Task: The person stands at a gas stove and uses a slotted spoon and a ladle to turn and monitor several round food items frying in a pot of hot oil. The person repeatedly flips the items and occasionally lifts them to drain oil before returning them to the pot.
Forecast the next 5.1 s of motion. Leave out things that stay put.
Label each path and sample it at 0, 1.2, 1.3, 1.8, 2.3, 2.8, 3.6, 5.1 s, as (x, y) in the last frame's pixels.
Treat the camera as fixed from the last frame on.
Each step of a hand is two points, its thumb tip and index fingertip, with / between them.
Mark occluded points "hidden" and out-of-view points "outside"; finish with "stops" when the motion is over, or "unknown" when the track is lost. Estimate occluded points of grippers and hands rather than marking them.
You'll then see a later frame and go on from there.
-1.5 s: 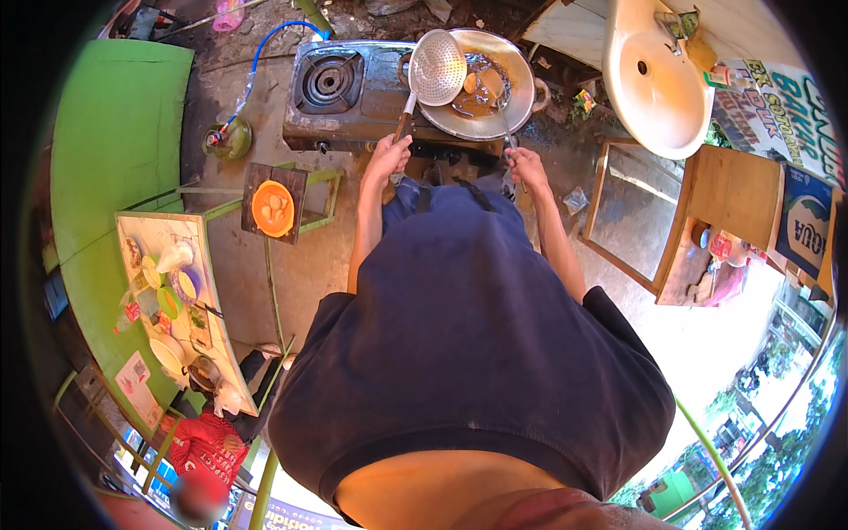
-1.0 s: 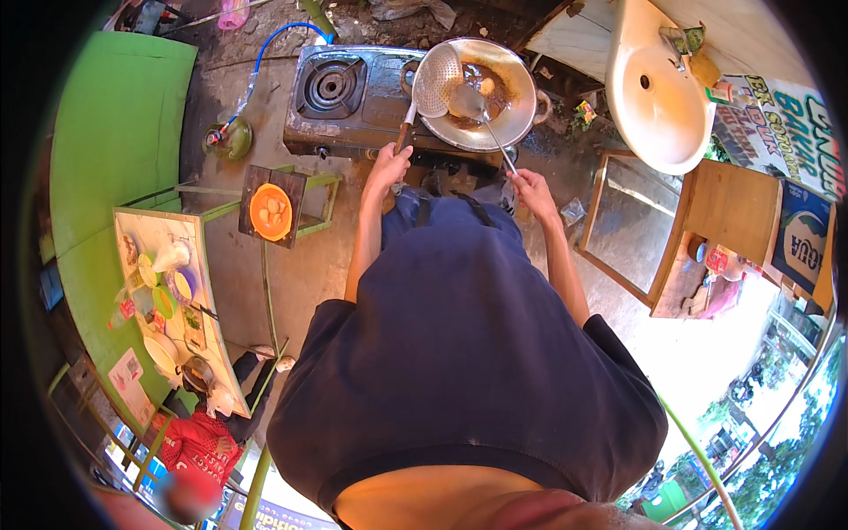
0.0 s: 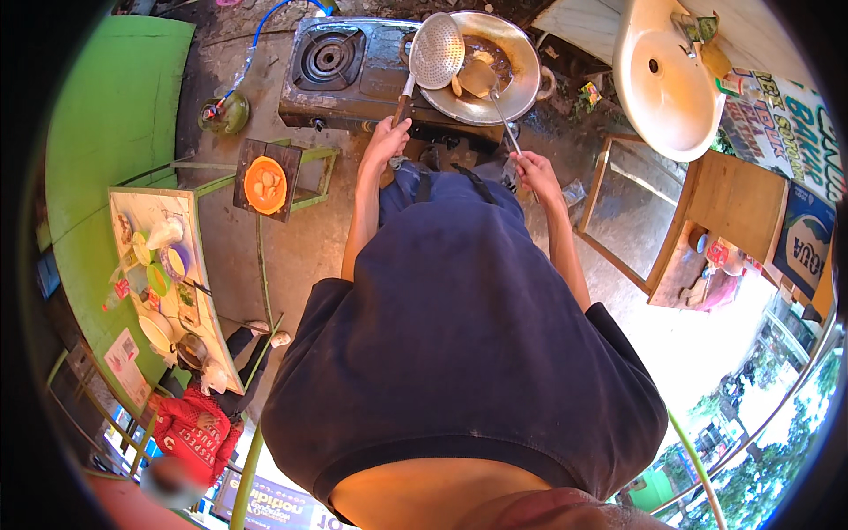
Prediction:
perforated metal slotted spoon: (432, 61) (444, 56) (446, 58) (448, 74) (450, 80) (447, 80) (453, 77) (442, 71)
long-handled metal ladle: (492, 98) (512, 87) (515, 90) (506, 94) (517, 98) (522, 100) (524, 99) (492, 98)
round fried food piece: (456, 86) (483, 80) (483, 80) (483, 80) (483, 80) (483, 80) (485, 80) (469, 62)
round fried food piece: (482, 58) (482, 58) (482, 58) (482, 58) (482, 58) (471, 73) (473, 68) (456, 49)
left hand: (411, 120)/(404, 126) (427, 124)/(418, 130) (427, 125)/(419, 129) (435, 128)/(429, 133) (431, 129)/(425, 136) (428, 127)/(426, 133) (433, 128)/(435, 134) (423, 129)/(413, 138)
right hand: (518, 157)/(510, 157) (508, 133)/(502, 130) (511, 135)/(505, 132) (508, 127)/(500, 126) (521, 143)/(515, 144) (516, 142)/(511, 137) (520, 141)/(515, 137) (518, 157)/(519, 143)

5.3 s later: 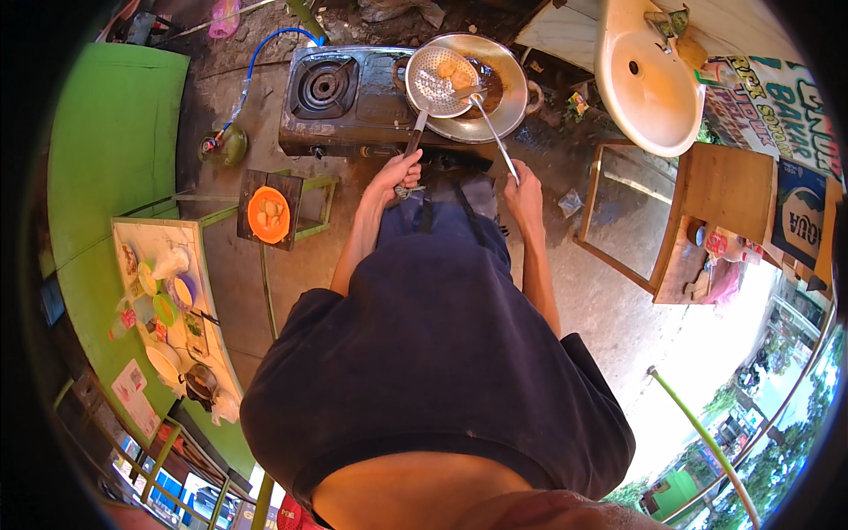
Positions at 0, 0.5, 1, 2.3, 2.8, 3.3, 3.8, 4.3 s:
perforated metal slotted spoon: (435, 91) (447, 92) (446, 87) (453, 85) (430, 79) (424, 75) (425, 77) (428, 69)
long-handled metal ladle: (485, 117) (487, 114) (494, 109) (484, 128) (489, 116) (502, 111) stops
round fried food piece: (460, 81) (473, 74) (471, 70) (458, 99) (465, 104) stops
round fried food piece: (447, 69) (460, 67) (464, 64) (482, 89) (494, 93) stops
left hand: (421, 151)/(412, 160) (424, 152)/(415, 160) (428, 147)/(418, 156) (433, 147)/(422, 154) (417, 144)/(411, 152) (412, 138)/(405, 143) (408, 140)/(400, 145) (413, 134)/(406, 141)
right hand: (513, 175)/(513, 162) (507, 170)/(507, 158) (507, 171)/(501, 163) (499, 168)/(488, 166) (497, 161)/(490, 160) (504, 157)/(497, 155) (506, 153)/(498, 151) (507, 150)/(499, 147)

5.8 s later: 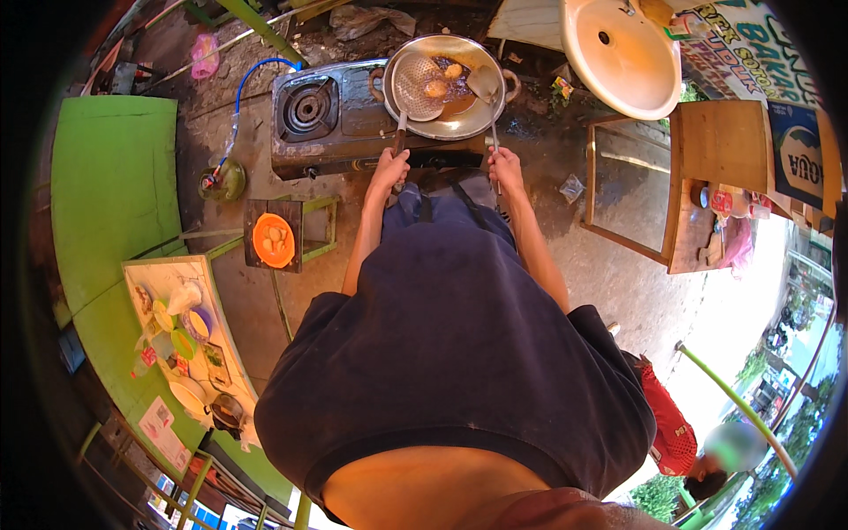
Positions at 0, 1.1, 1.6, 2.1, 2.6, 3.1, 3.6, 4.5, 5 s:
long-handled metal ladle: (490, 109) (482, 112) (472, 104) (443, 109) (445, 109) (445, 110) (445, 111) (444, 112) (439, 120)
round fried food piece: (436, 89) (432, 91) (437, 91) (448, 87) (452, 86) (447, 82) (450, 82) (452, 82) (440, 82)
round fried food piece: (453, 70) (423, 75) (427, 66) (449, 57) (461, 58) (458, 56) (458, 59) (452, 65) (439, 65)
left hand: (408, 149)/(402, 155) (413, 148)/(411, 155) (417, 149)/(418, 158) (441, 153)/(445, 153) (444, 149)/(451, 150) (441, 150)/(445, 155) (441, 150)/(446, 158) (440, 151)/(446, 157) (436, 156)/(438, 161)
right hand: (493, 153)/(488, 148) (493, 162)/(487, 159) (477, 141)/(474, 135) (448, 138)/(444, 135) (444, 141)/(440, 135) (503, 194)/(495, 198) (505, 194)/(500, 197) (500, 202)/(497, 203) (494, 191)/(500, 185)

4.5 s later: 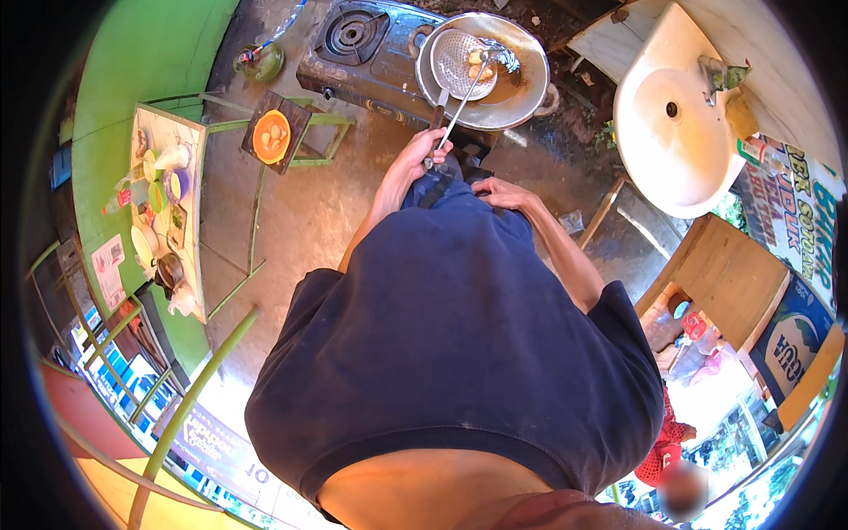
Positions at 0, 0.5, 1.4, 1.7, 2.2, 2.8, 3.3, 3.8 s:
perforated metal slotted spoon: (457, 74) (450, 71) (455, 63) (456, 60) (456, 41) (453, 37) (437, 44) (441, 44)
long-handled metal ladle: (466, 95) (458, 100) (464, 93) (463, 92) (457, 81) (485, 88) (518, 78) (522, 66)
left hand: (442, 129)/(445, 137) (437, 132)/(437, 137) (433, 130)/(423, 128) (437, 135)/(424, 129) (438, 124)/(426, 119) (441, 125)/(429, 117) (425, 122)/(418, 119) (423, 116)/(416, 115)
right hand: (474, 204)/(471, 203) (473, 191)/(483, 187) (477, 158)/(476, 155) (452, 123)/(448, 132) (437, 118)/(435, 124) (463, 118)/(459, 116) (519, 136)/(514, 133) (517, 137)/(520, 129)

